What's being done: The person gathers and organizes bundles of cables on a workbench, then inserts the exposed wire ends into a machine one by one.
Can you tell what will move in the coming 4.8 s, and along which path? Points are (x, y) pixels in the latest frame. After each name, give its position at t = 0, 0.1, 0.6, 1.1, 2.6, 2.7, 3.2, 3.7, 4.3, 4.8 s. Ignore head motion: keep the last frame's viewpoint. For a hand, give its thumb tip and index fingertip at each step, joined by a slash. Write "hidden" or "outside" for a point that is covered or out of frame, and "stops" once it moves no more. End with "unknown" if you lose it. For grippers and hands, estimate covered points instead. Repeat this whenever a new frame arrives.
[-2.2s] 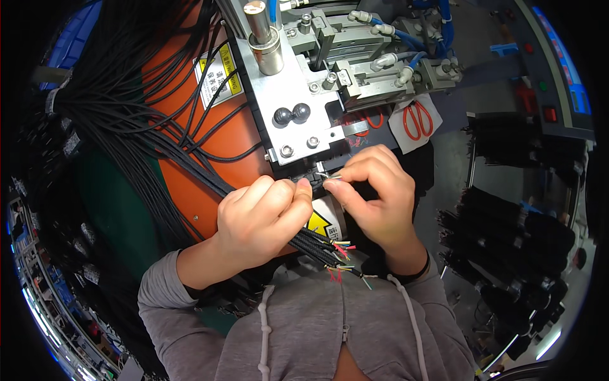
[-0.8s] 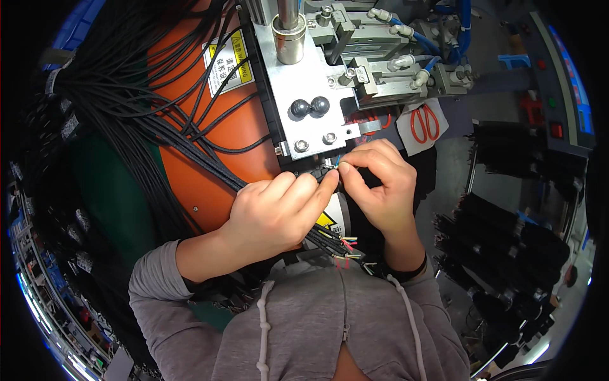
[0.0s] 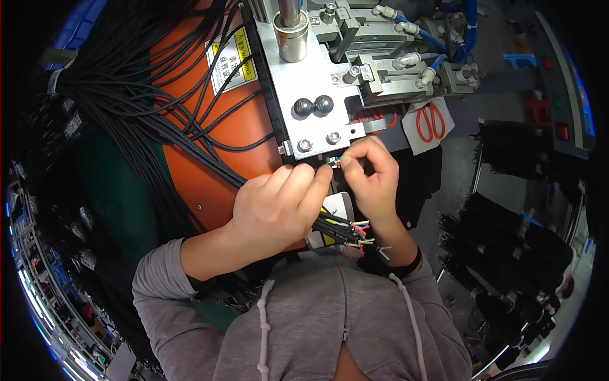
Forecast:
bundle of black cables: (205, 157) (204, 157) (203, 157) (205, 159) (202, 162) (202, 157) (200, 157) (197, 150) (198, 143) (200, 145)
black cable with colored wire ends: hidden hidden hidden (341, 200) (329, 166) (328, 164) (319, 167) hidden hidden hidden
black cable with colored wire ends: hidden hidden hidden hidden hidden hidden hidden (374, 223) (341, 191) (333, 191)
left hand: (307, 192)/(325, 168) (307, 189)/(326, 165) (297, 188)/(297, 172) (319, 205)/(329, 186) (304, 200)/(321, 171) (306, 195)/(324, 169) (293, 194)/(301, 175) (320, 211)/(335, 192) (329, 198)/(328, 182) (315, 193)/(314, 187)
right hand: (341, 162)/(346, 161) (339, 162)/(344, 161) (347, 185)/(349, 179) (335, 216)/(347, 196) (342, 161)/(345, 163) (340, 161)/(345, 161) (338, 160)/(345, 156) (339, 216)/(349, 207) (344, 197)/(362, 177) (333, 191)/(346, 177)

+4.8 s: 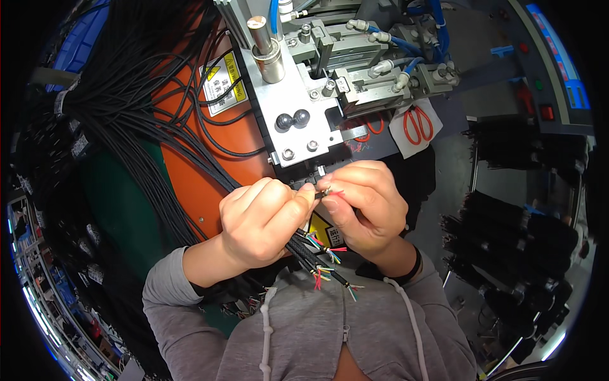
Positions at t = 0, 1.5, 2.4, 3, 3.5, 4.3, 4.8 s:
black cable with colored wire ends: (321, 194) (321, 171) hidden hidden hidden hidden hidden
black cable with colored wire ends: hidden hidden (335, 213) (319, 201) (330, 191) (321, 171) (309, 174)
left hand: (305, 198)/(302, 192) (299, 194)/(314, 174) (312, 208)/(317, 188) (309, 203)/(306, 191) (300, 206)/(316, 185) (299, 196)/(314, 174) (288, 198)/(294, 182)
right hand: (321, 194)/(330, 180) (326, 172)/(333, 168) (325, 222)/(333, 204) (313, 205)/(326, 191) (336, 195)/(343, 187) (329, 168)/(335, 169) (325, 168)/(332, 163)

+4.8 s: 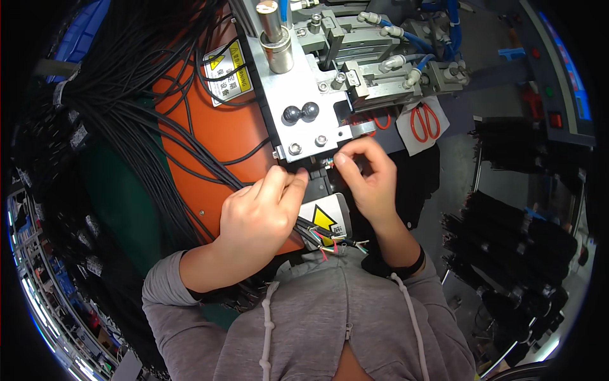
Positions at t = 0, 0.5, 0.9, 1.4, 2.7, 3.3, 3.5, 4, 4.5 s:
bundle of black cables: (201, 156) (196, 148) (195, 161) (196, 169) (201, 168) (201, 170) (198, 168) (189, 165) (184, 151)
black cable with colored wire ends: hidden (355, 187) (338, 189) (324, 185) (332, 173) (328, 167) (325, 164) hidden hidden
left hand: (292, 193)/(299, 177) (319, 212)/(319, 186) (312, 204)/(324, 186) (298, 206)/(306, 189) (305, 201)/(329, 178) (307, 193)/(323, 171) (303, 188)/(322, 168) (295, 193)/(298, 177) (318, 213)/(322, 183)
right hand: (332, 163)/(339, 158) (355, 205)/(370, 183) (331, 195)/(345, 172) (329, 192)/(349, 180) (341, 174)/(347, 171) (337, 164)/(343, 163) (332, 162)/(339, 161) (337, 176)/(342, 169) (333, 215)/(337, 203)

